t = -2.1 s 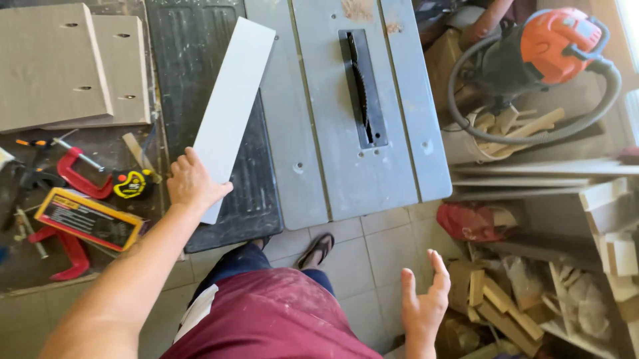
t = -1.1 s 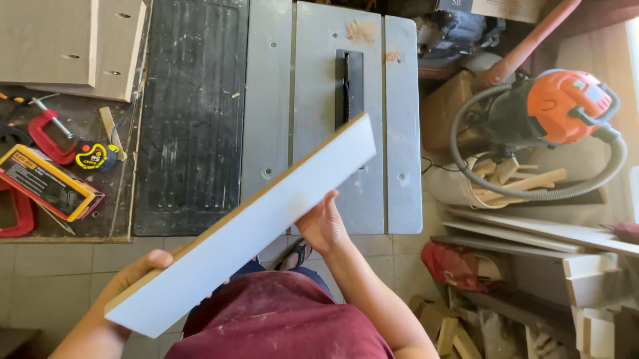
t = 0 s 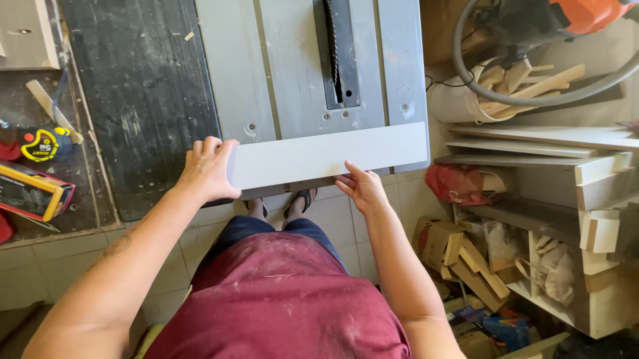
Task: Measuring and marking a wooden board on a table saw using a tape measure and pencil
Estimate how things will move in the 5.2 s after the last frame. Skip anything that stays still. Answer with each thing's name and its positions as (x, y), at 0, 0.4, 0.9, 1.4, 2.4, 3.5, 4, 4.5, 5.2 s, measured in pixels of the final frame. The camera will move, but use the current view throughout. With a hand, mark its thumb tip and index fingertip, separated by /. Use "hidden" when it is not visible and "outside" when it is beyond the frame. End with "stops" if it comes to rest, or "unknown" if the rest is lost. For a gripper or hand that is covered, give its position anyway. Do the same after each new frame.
long white board: (324, 157) (331, 160) (318, 148) (328, 156) (332, 160) (339, 166) (339, 166) (338, 168) (327, 161)
left hand: (239, 195)/(235, 145) (241, 207)/(243, 155) (232, 172)/(256, 195) (245, 203)/(250, 178) (246, 206)/(244, 156) (246, 207)/(247, 160) (245, 206)/(247, 160) (249, 213)/(251, 163) (237, 173)/(240, 171)
right hand: (346, 160)/(350, 167) (351, 168)/(354, 168) (349, 179)/(349, 179) (361, 178)/(358, 184) (430, 166)/(447, 152) (414, 171)/(435, 159) (415, 171)/(436, 159) (418, 171)/(440, 158) (425, 131)/(441, 106)

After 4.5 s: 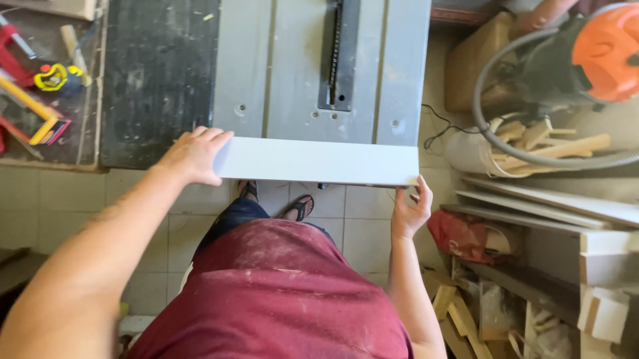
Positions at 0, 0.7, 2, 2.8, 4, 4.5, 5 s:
long white board: (316, 162) (306, 151) (310, 154) (315, 139) (315, 143) (286, 147) (295, 155)
left hand: (217, 183)/(233, 135) (214, 138)/(221, 141) (215, 140)/(216, 144) (185, 105)/(207, 116) (131, 113)/(168, 96) (171, 114)/(176, 117) (170, 130)/(196, 125)
right hand: (399, 187)/(422, 177) (410, 146)/(431, 125) (440, 161)/(426, 151) (457, 157)/(429, 147) (483, 188)/(464, 159) (479, 183)/(449, 139) (459, 170)/(428, 141)

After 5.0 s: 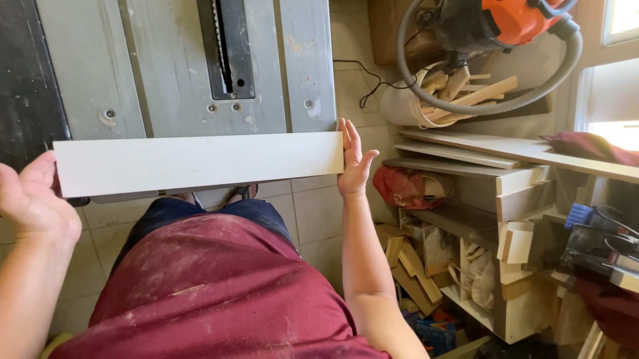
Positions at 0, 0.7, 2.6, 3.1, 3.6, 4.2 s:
long white board: (200, 162) (216, 159) stops
small blue block: outside outside outside outside outside (306, 166)
left hand: outside/(52, 148) (115, 203)/(90, 136) outside unknown
right hand: (379, 152)/(346, 122) (375, 168)/(347, 142) unknown

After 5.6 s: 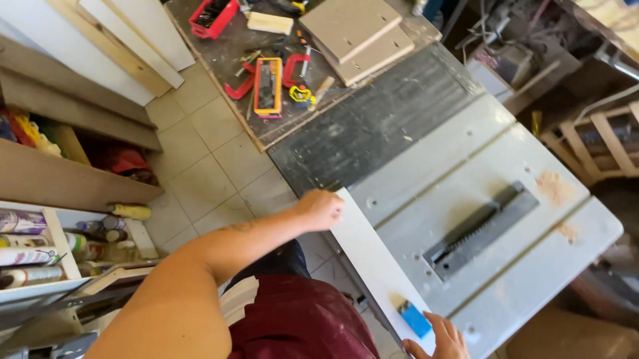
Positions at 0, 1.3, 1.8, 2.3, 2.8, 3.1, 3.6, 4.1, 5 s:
long white board: (384, 274) (384, 288) stops
yellow and black tape measure: (301, 95) (313, 106) (351, 156) (302, 198) (343, 292) (400, 229) (409, 206) (412, 207) (417, 208)
pencil: (249, 108) (229, 74) (313, 140) (301, 169) (344, 265) hidden hidden hidden (422, 161)
left hand: (338, 213)/(333, 219) (240, 80)/(246, 81) (308, 147)/(303, 151) (308, 196)/(305, 192) (344, 277)/(349, 263) (393, 222)/(389, 207) (396, 192)/(399, 184) (401, 241)/(401, 231) unknown
right hand: (407, 335)/(426, 309) (292, 121)/(329, 90) (325, 165)/(368, 144) (287, 191)/(318, 178) (323, 313)/(374, 311) outside outside outside outside

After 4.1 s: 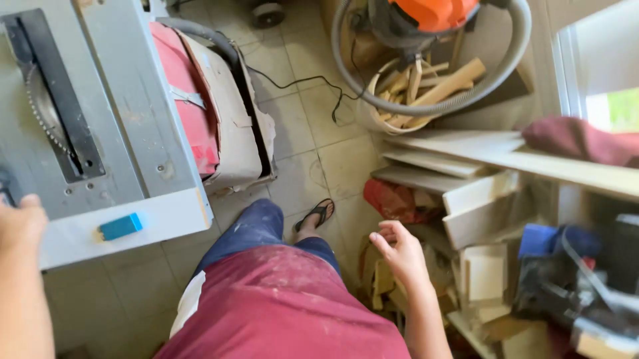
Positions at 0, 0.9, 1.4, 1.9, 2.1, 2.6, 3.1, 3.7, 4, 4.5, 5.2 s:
roll of masking tape: hidden outside outside outside outside outside (77, 52) outside outside outside outside
right hand: (371, 235)/(378, 227) outside outside outside outside outside outside outside outside outside outside

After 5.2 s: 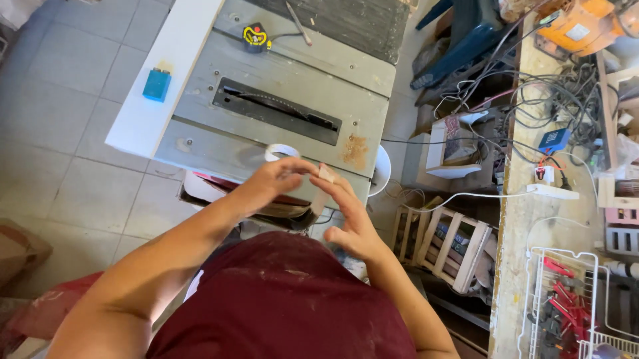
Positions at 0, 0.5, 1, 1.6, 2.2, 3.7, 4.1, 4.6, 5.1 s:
strip of masking tape: (323, 187) (277, 171) (304, 198) (313, 185) (319, 201) (314, 201) (311, 212) (317, 203) (322, 207)
left hand: (304, 178)/(312, 165) (279, 172)/(276, 174) (312, 190)/(306, 201) (309, 192)/(306, 188) (310, 189)/(319, 192) (316, 210)/(318, 200) (315, 221)/(318, 206) (312, 204)/(314, 194) (319, 212)/(324, 199)
right hand: (328, 246)/(310, 178) (315, 193)/(337, 168) (315, 180)/(335, 175) (323, 172)/(324, 176) (315, 198)/(324, 197) (313, 195)/(324, 204) (304, 207)/(305, 207) (309, 202)/(325, 211) (318, 201)/(327, 213)

